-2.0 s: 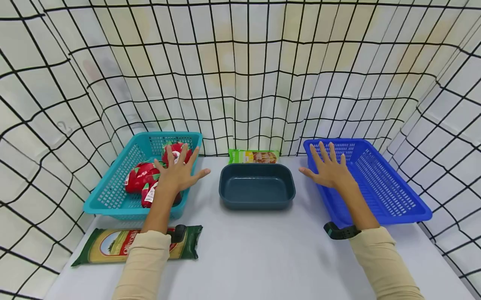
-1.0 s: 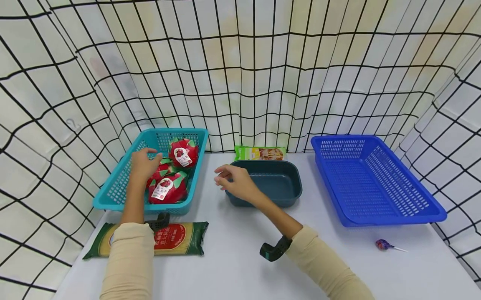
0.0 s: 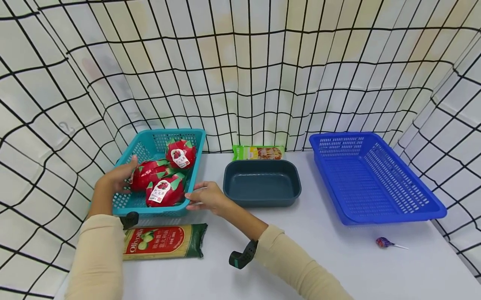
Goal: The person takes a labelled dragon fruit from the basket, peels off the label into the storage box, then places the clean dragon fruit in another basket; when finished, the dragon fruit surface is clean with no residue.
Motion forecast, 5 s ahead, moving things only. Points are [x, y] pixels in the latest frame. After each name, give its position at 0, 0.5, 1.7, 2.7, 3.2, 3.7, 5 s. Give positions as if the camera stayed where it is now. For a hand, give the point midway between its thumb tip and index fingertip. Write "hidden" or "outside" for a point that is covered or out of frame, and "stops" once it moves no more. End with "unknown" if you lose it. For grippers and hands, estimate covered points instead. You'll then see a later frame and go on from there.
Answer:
red dragon fruit: [150, 175] [149, 177] [145, 179] [147, 182] [146, 182] [142, 180] [191, 175]
white fruit label sticker: [132, 178] [133, 180] [134, 183] [139, 185] [138, 185] [134, 184] [176, 185]
left hand: [128, 160] [131, 167] [135, 172] [137, 169] [137, 172] [133, 168] [164, 158]
right hand: [180, 191] [180, 191] [180, 191] [180, 192] [180, 191] [180, 191] [212, 191]

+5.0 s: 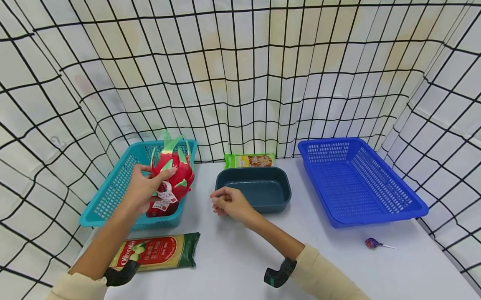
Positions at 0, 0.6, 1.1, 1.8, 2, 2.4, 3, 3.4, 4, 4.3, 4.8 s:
red dragon fruit: [172, 173] [206, 211] [221, 241] [231, 247] [234, 241] [241, 239] [243, 237] stops
white fruit label sticker: [166, 193] [201, 231] [220, 259] [236, 262] [239, 252] [247, 249] [255, 246] [255, 247] stops
left hand: [155, 167] [187, 203] [200, 227] [209, 237] [209, 230] [220, 225] [225, 226] stops
right hand: [203, 198] [235, 194] [239, 208] [240, 216] [242, 215] [241, 221] [244, 237] [245, 238] [245, 239] stops

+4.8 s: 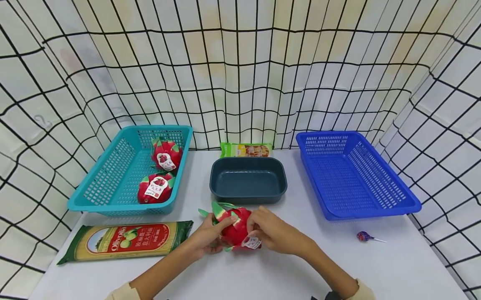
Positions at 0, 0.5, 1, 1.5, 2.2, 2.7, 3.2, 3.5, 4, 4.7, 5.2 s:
white fruit label sticker: [251, 242] [253, 242] [257, 245] [242, 195] [233, 177] [229, 182] stops
right hand: [241, 234] [243, 237] [245, 229] [237, 187] [227, 174] [224, 179] [223, 183] [223, 184] [223, 184] [231, 170] [256, 158]

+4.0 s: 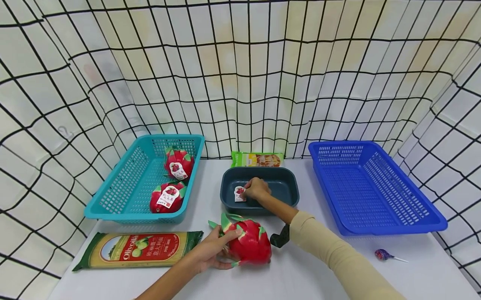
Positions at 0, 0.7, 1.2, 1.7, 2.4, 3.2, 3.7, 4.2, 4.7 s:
red dragon fruit: [249, 242] [249, 242] [249, 242] [248, 244] [248, 244] [242, 251] [274, 249] [302, 220] [338, 192]
left hand: [226, 230] [225, 228] [225, 225] [227, 228] [224, 227] [217, 231] [250, 223] [279, 201] [321, 178]
right hand: [234, 192] [242, 179] [267, 168] [334, 157] [406, 182] [409, 193] stops

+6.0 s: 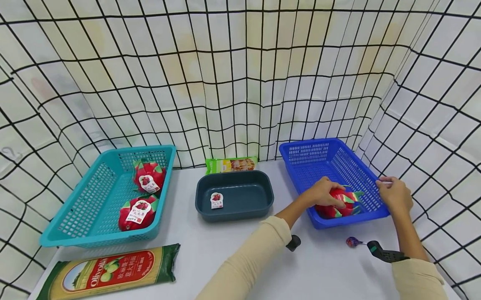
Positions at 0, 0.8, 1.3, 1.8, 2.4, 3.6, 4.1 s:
left hand: [334, 197] [331, 192] [331, 194] [331, 195] [307, 202] [158, 168] [132, 179]
right hand: [371, 180] [371, 180] [371, 180] [371, 181] [374, 179] [225, 184] [173, 210]

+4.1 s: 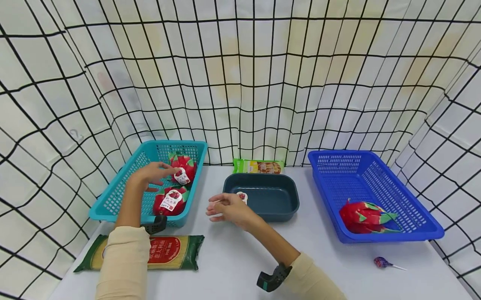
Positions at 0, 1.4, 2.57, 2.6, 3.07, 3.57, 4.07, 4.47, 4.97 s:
red dragon fruit: [171, 202] [170, 202] [168, 199] [167, 199] [160, 197] [149, 196] [152, 178] [167, 173] [193, 182]
left hand: [167, 169] [163, 191] [162, 193] [162, 193] [154, 190] [140, 184] [148, 166] [163, 160] [186, 170]
right hand: [202, 203] [180, 202] [181, 201] [181, 201] [181, 200] [181, 199] [181, 200] [184, 199] [216, 190]

